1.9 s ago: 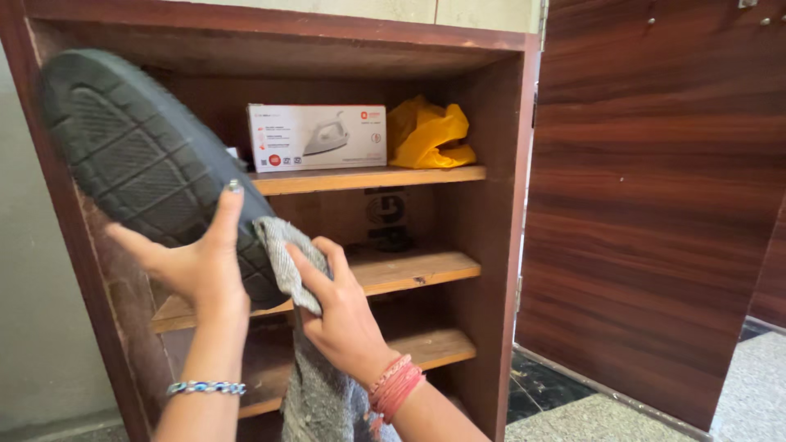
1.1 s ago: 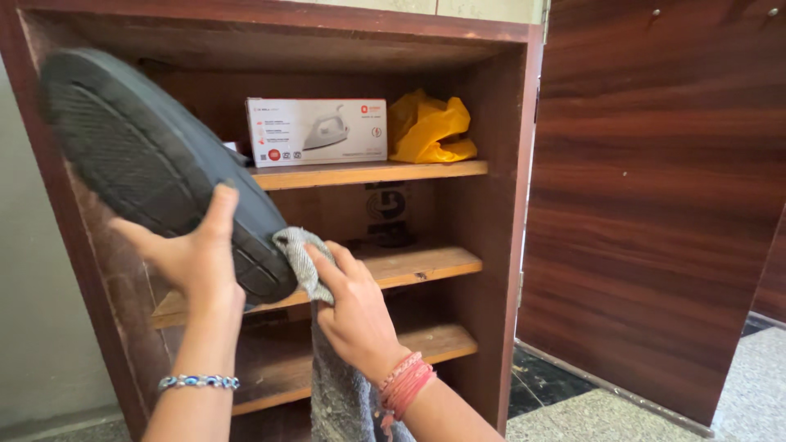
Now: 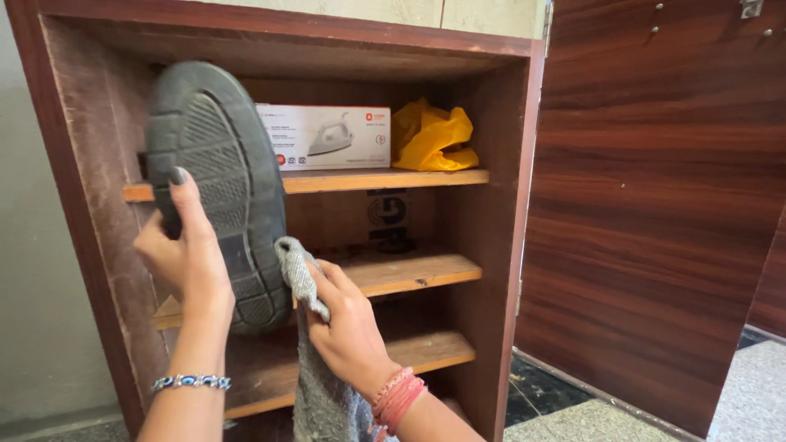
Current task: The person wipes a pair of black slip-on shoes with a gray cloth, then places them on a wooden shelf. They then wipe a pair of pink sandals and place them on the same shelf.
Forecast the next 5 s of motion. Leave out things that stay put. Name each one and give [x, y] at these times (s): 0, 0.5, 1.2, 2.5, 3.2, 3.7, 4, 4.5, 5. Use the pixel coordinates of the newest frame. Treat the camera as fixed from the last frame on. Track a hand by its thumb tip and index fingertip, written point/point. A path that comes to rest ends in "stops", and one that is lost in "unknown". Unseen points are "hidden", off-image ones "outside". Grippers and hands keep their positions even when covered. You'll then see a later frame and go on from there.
black slip-on shoe: [226, 196] [291, 234] [286, 233] [269, 226] [260, 223] [297, 237] [254, 238] [249, 213] [198, 219]
gray cloth: [316, 362] [318, 315] [326, 319] [314, 343] [319, 321] [328, 301] [296, 299] [300, 306] [319, 324]
left hand: [181, 172]/[206, 223] [266, 210]/[268, 253] [245, 196]/[262, 245] [217, 188]/[260, 203] [205, 177]/[260, 193] [255, 192]/[297, 216] [204, 198]/[257, 209] [188, 186]/[235, 191] [96, 232]/[142, 199]
right hand: [310, 312]/[297, 260] [345, 236]/[356, 185] [331, 228]/[351, 189] [333, 266]/[335, 212] [322, 297]/[315, 246] [341, 228]/[352, 189] [299, 281]/[305, 226] [302, 277]/[306, 225] [330, 231]/[332, 213]

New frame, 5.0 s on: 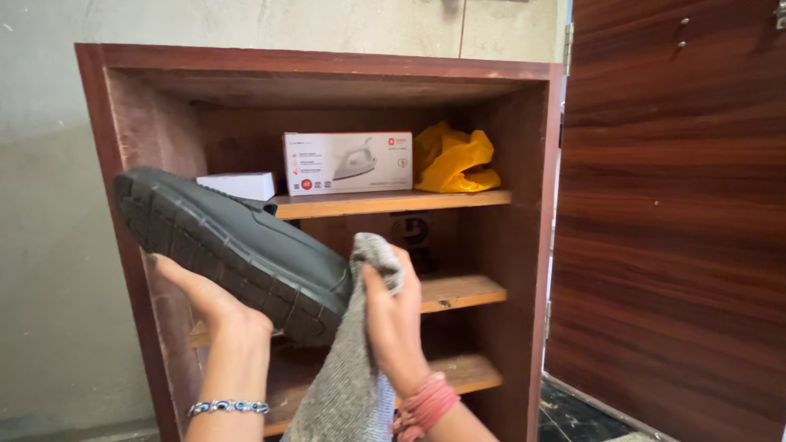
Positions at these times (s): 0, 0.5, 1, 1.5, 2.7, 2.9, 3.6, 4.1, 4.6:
black slip-on shoe: [239, 252] [279, 273] [294, 238] [266, 244] [264, 183] [202, 182] [184, 184] [171, 176] [183, 177]
gray cloth: [350, 356] [383, 343] [348, 310] [361, 344] [365, 331] [335, 301] [331, 336] [325, 343] [325, 342]
left hand: [153, 265]/[191, 234] [215, 270]/[265, 239] [274, 238]/[331, 232] [287, 239]/[258, 251] [333, 216]/[240, 214] [282, 208]/[190, 218] [255, 196]/[182, 218] [252, 196]/[154, 217] [263, 199]/[165, 216]
right hand: [362, 265]/[363, 247] [344, 254]/[357, 232] [321, 280]/[347, 241] [364, 237]/[376, 227] [372, 226]/[385, 226] [320, 272]/[331, 263] [338, 212]/[350, 211] [328, 231]/[342, 231] [317, 256]/[329, 245]

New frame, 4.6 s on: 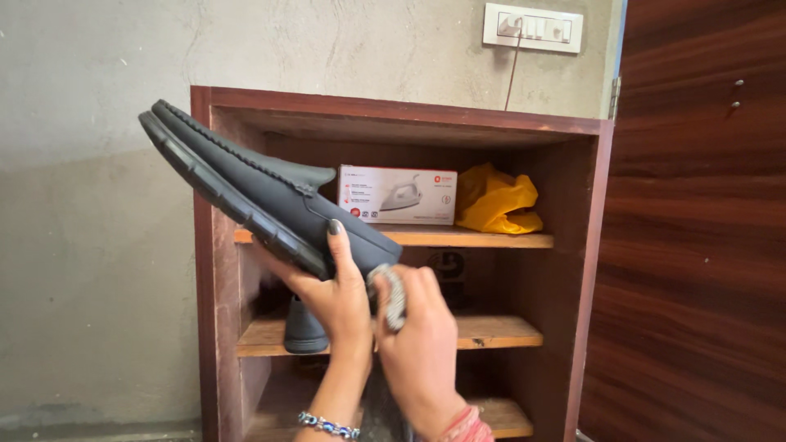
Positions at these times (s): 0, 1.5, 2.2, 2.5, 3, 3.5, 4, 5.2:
black slip-on shoe: [270, 200] [303, 211] [363, 246] [323, 251] [356, 249] [377, 265] [351, 249] [386, 256]
gray cloth: [381, 362] [414, 349] [420, 352] [383, 364] [398, 355] [409, 358] [377, 332] [411, 352]
left hand: [334, 225]/[249, 233] [347, 223]/[287, 231] [336, 231]/[382, 230] [293, 241]/[342, 238] [322, 233]/[372, 228] [347, 231]/[385, 236] [324, 229]/[367, 232] [315, 220]/[392, 230]
right hand: [380, 281]/[390, 272] [447, 234]/[445, 242] [466, 236]/[458, 238] [389, 272]/[399, 269] [419, 242]/[423, 243] [430, 239]/[429, 248] [362, 282]/[376, 267] [435, 232]/[422, 241]

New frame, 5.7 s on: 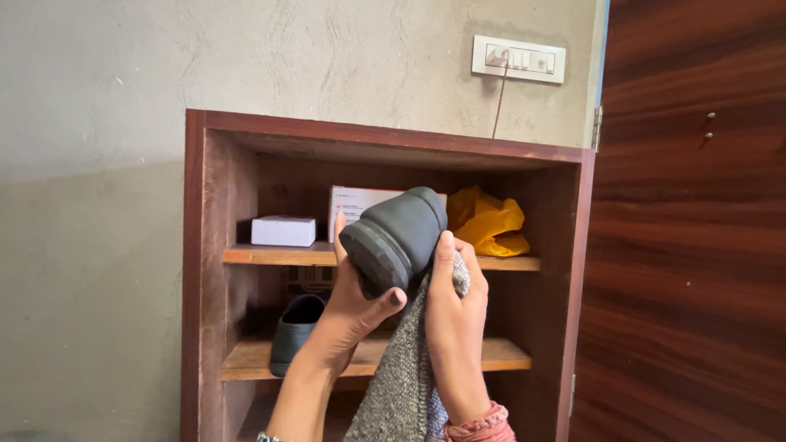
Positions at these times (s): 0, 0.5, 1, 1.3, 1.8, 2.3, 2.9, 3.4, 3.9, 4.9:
black slip-on shoe: [395, 242] [388, 244] [421, 308] [393, 302] [354, 301] [399, 319] [412, 325] [317, 284] [398, 296] [319, 269]
gray cloth: [408, 356] [400, 362] [462, 350] [413, 351] [378, 349] [426, 354] [437, 356] [351, 346] [411, 358] [354, 344]
left hand: [401, 297]/[336, 221] [410, 284]/[372, 229] [437, 307]/[427, 254] [408, 268]/[389, 252] [360, 253]/[341, 251] [426, 274]/[389, 258] [433, 284]/[397, 267] [318, 243]/[299, 263] [406, 267]/[382, 262] [307, 242]/[301, 240]
right hand: [449, 240]/[428, 250] [428, 264]/[423, 244] [513, 229]/[521, 227] [428, 254]/[441, 238] [394, 308]/[386, 254] [446, 275]/[448, 228] [461, 270]/[464, 232] [359, 324]/[347, 271] [435, 280]/[443, 242] [360, 332]/[358, 278]

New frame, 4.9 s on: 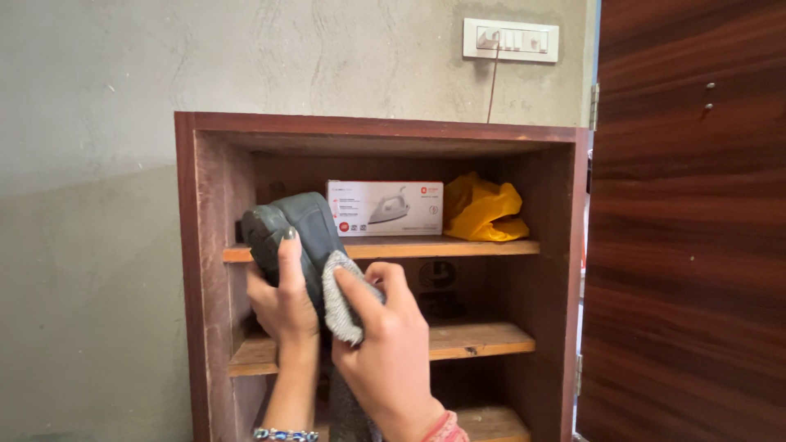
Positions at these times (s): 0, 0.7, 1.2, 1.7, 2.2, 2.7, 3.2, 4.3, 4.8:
black slip-on shoe: [307, 264] [316, 273] [350, 281] [299, 273] [353, 289] [297, 274] [355, 302] [315, 295] [320, 297]
gray cloth: [344, 338] [350, 365] [360, 368] [330, 366] [363, 368] [337, 377] [376, 370] [342, 381] [348, 380]
left hand: [291, 238]/[288, 236] [291, 238]/[298, 234] [344, 248]/[336, 251] [284, 240]/[270, 242] [347, 251]/[348, 246] [276, 237]/[268, 239] [349, 252]/[351, 250] [298, 242]/[306, 245] [304, 241]/[315, 241]
right hand: [350, 325]/[344, 270] [346, 317]/[346, 268] [377, 278]/[383, 243] [325, 343]/[324, 296] [382, 272]/[392, 239] [334, 316]/[339, 280] [383, 275]/[392, 245] [338, 317]/[343, 279] [347, 306]/[352, 272]

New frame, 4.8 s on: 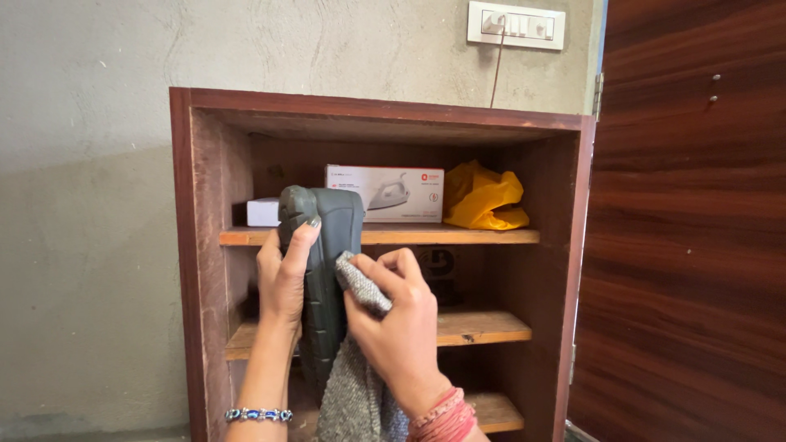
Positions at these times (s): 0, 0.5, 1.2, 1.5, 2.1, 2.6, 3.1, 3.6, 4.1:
black slip-on shoe: [324, 280] [335, 298] [347, 296] [320, 272] [336, 282] [341, 268] [292, 243] [264, 251] [240, 261]
gray cloth: [354, 362] [384, 352] [398, 345] [386, 351] [386, 343] [379, 341] [340, 354] [318, 348] [365, 379]
left hand: [310, 224]/[319, 224] [322, 230]/[323, 227] [328, 222]/[339, 225] [289, 212]/[297, 211] [309, 227]/[321, 216] [315, 225]/[331, 216] [281, 228]/[264, 227] [226, 234]/[200, 238] [184, 235]/[174, 239]
right hand: [353, 290]/[358, 255] [369, 270]/[370, 242] [395, 257]/[396, 240] [362, 275]/[362, 246] [370, 265]/[368, 237] [374, 259]/[374, 229] [327, 299]/[340, 244] [320, 353]/[321, 282] [366, 335]/[366, 293]

